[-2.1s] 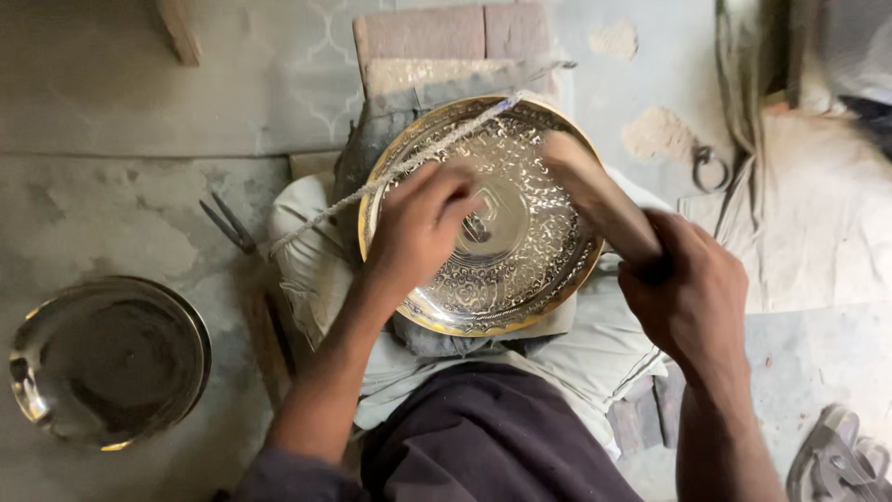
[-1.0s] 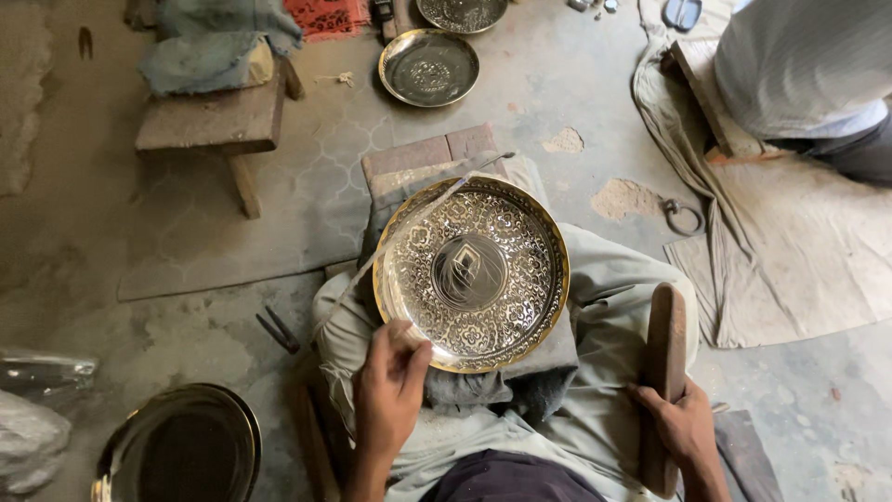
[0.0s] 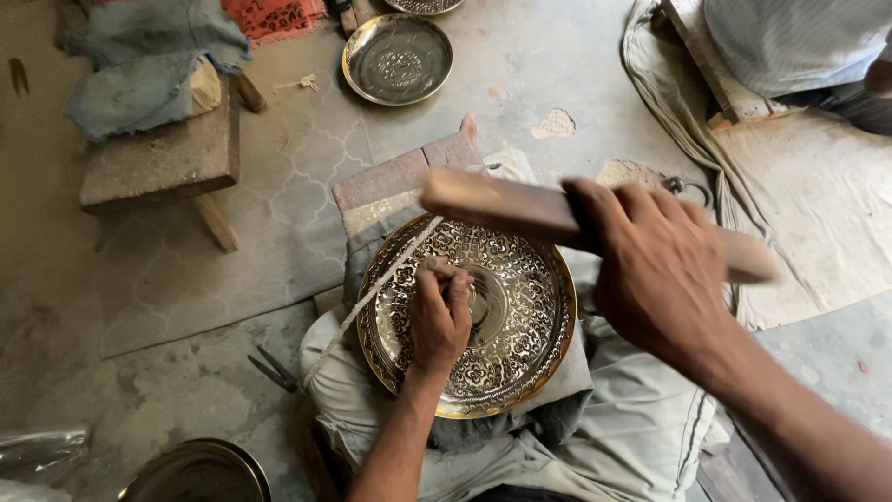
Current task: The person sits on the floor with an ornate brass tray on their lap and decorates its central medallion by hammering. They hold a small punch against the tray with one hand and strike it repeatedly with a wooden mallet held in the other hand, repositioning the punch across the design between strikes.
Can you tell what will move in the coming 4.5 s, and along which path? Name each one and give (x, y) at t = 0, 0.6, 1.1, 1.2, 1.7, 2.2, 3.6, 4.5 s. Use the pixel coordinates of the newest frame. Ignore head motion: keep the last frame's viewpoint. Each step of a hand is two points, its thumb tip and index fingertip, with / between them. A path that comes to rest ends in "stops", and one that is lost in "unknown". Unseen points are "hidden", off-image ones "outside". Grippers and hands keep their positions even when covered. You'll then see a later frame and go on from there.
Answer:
wooden bar mallet: (592, 224) (528, 211) (539, 206) (621, 207) (592, 227) (556, 227) (579, 235) (572, 228)
left hand: (460, 275)/(452, 266) (460, 277)/(453, 278) (464, 276)/(458, 277) (466, 279)/(461, 281) (465, 279)/(458, 282) (466, 282)/(457, 275) (472, 289)/(463, 273) (472, 291)/(464, 272)
right hand: (608, 241)/(578, 183) (554, 233)/(519, 186) (561, 234)/(527, 183) (564, 237)/(533, 196) (554, 234)/(527, 189) (568, 248)/(550, 209) (594, 242)/(564, 205) (600, 253)/(567, 211)

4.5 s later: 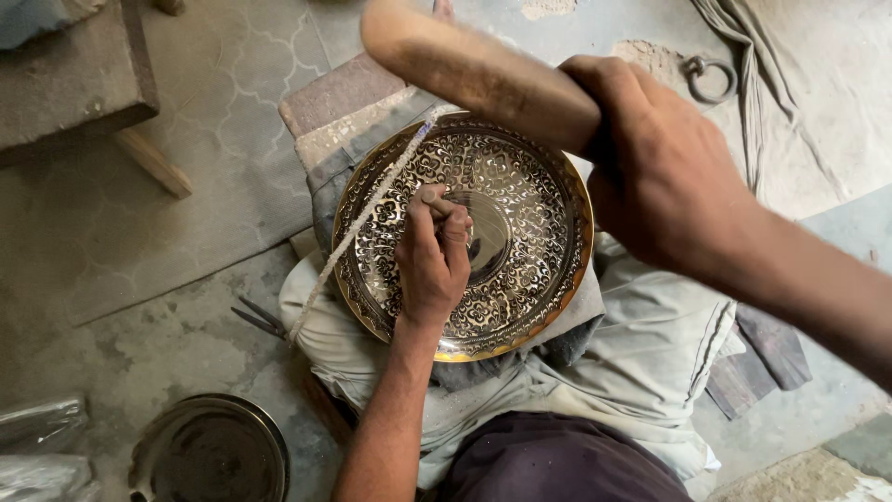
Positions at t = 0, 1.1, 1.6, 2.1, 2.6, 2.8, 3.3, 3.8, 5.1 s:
wooden bar mallet: (571, 119) (649, 120) (591, 121) (647, 136) (642, 129) (644, 134) (646, 130) (645, 134) (700, 160)
small metal punch: (445, 205) (450, 208) (454, 211) (457, 219) (455, 212) (459, 217) (459, 218) (456, 212) (433, 242)
left hand: (457, 212)/(446, 190) (465, 214)/(457, 198) (465, 217)/(456, 196) (469, 221)/(452, 187) (472, 217)/(465, 207) (472, 223)/(459, 188) (470, 221)/(468, 205) (469, 217)/(465, 208) (446, 251)/(431, 224)
right hand: (606, 147)/(564, 96) (616, 138)/(576, 103) (632, 148)/(581, 104) (638, 151)/(587, 114) (621, 141)/(589, 108) (627, 141)/(588, 105) (629, 128)/(592, 105) (648, 135)/(602, 107) (647, 227)/(668, 186)

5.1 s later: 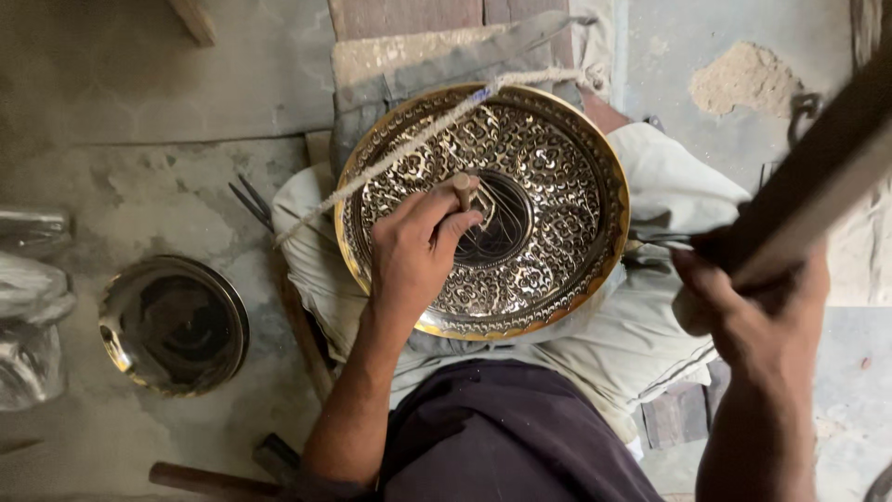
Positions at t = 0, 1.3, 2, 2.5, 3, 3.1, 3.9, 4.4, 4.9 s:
wooden bar mallet: (794, 216) (615, 176) (618, 182) (621, 209) (631, 208) (637, 224) (608, 172) (642, 164) (630, 170)
small metal punch: (466, 197) (475, 198) (477, 197) (477, 210) (487, 203) (481, 210) (465, 191) stops
left hand: (475, 210)/(470, 177) (484, 215)/(474, 189) (487, 216)/(476, 191) (486, 219)/(477, 192) (491, 221)/(489, 188) (493, 220)/(487, 191) (479, 210)/(464, 192) stops
right hand: (699, 265)/(741, 228) (618, 203)/(637, 157) (629, 211)/(652, 163) (636, 239)/(655, 184) (639, 246)/(660, 197) (639, 246)/(659, 207) (606, 213)/(624, 161) (604, 189)/(625, 122) (604, 188)/(613, 131)

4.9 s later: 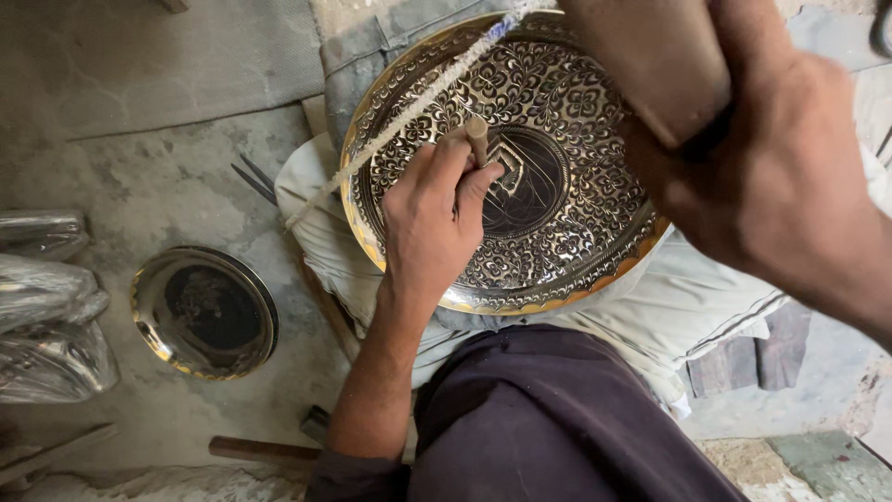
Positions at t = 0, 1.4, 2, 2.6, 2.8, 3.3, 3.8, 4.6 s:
wooden bar mallet: (683, 95) (669, 123) (726, 126) (886, 60) (880, 36) (862, 20) (852, 42) (833, 228)
small metal punch: (478, 144) (489, 152) (504, 149) (499, 132) (497, 132) (500, 123) (500, 123) (327, 261)
left hand: (497, 163)/(478, 145) (502, 162)/(483, 141) (511, 159)/(493, 133) (508, 157)/(489, 125) (511, 159)/(491, 122) (514, 152)/(489, 119) (517, 144)/(496, 104) (367, 260)/(331, 243)
right hand: (649, 122)/(661, 45) (690, 159)/(691, 80) (730, 159)/(763, 112) (802, 135)/(835, 113) (795, 136)/(828, 111) (787, 144)/(823, 115) (795, 156)/(838, 118) (767, 210)/(779, 205)

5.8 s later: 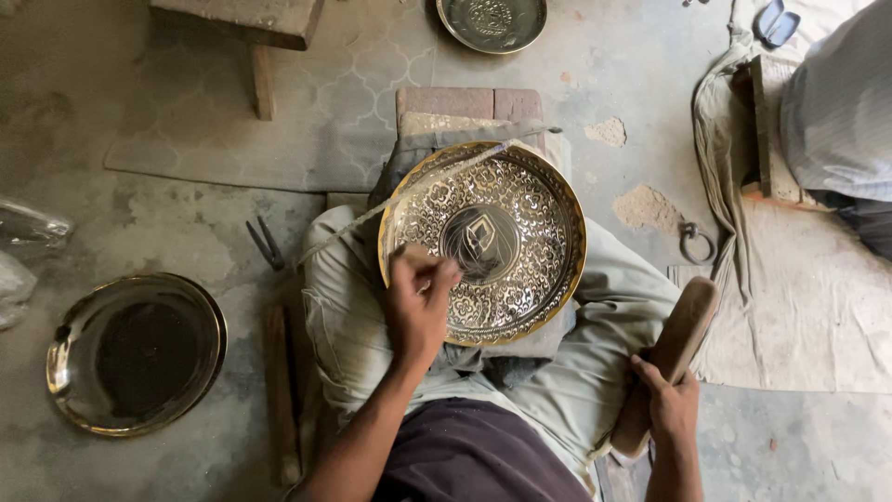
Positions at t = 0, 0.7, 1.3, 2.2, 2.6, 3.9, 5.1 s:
wooden bar mallet: (665, 368) (620, 200) (520, 204) (532, 208) (635, 204) (633, 230) (545, 183)
small metal punch: (429, 261) (446, 246) hidden hidden (482, 245) (494, 241) hidden
left hand: (451, 256)/(440, 257) (470, 238)/(460, 241) (469, 251)/(457, 268) (474, 267)/(467, 265) (494, 255)/(485, 238) (501, 258)/(497, 229) (475, 269)/(461, 279)
right hand: (628, 340)/(633, 337) (606, 190)/(575, 150) (498, 210)/(468, 164) (520, 215)/(483, 180) (627, 202)/(596, 184) (644, 241)/(634, 208) (502, 187)/(471, 159)

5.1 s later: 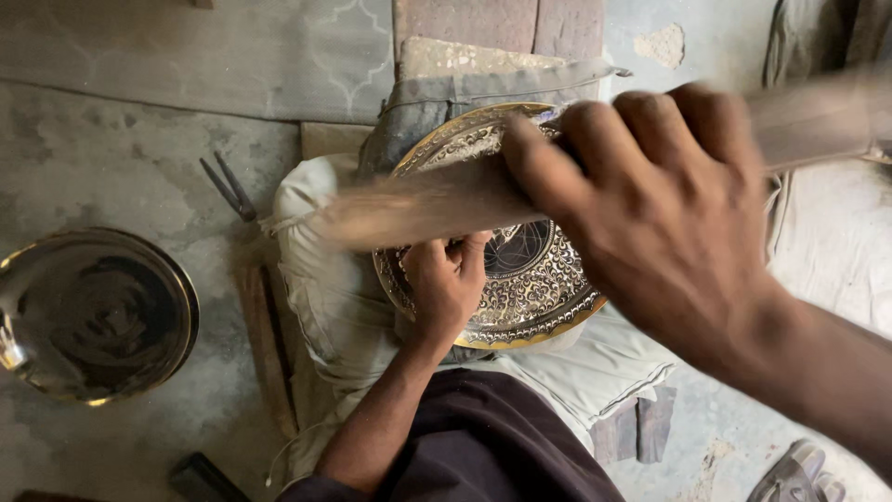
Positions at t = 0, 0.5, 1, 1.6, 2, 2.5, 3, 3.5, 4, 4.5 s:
wooden bar mallet: (627, 167) (629, 161) (749, 250) (702, 219) (653, 197) (667, 184) (742, 250) (743, 233) (647, 212) (692, 244)
small metal punch: hidden (472, 214) (533, 202) (529, 203) (479, 216) (490, 206) (504, 203) (486, 230) (503, 229) (520, 228)
left hand: (488, 227)/(469, 236) (496, 222)/(483, 219) (522, 216)/(542, 179) (515, 208)/(535, 183) (498, 223)/(480, 213) (506, 218)/(493, 206) (522, 225)/(515, 194) (511, 240)/(494, 222) (494, 247)/(477, 241) (523, 244)/(524, 217)
right hand: (556, 160)/(517, 116) (634, 170)/(613, 120) (744, 275)/(763, 228) (722, 221)/(699, 199) (684, 212)/(638, 161) (685, 214)/(660, 155) (739, 277)/(761, 232) (741, 248)/(741, 215) (645, 215)/(637, 173) (699, 257)/(698, 223)

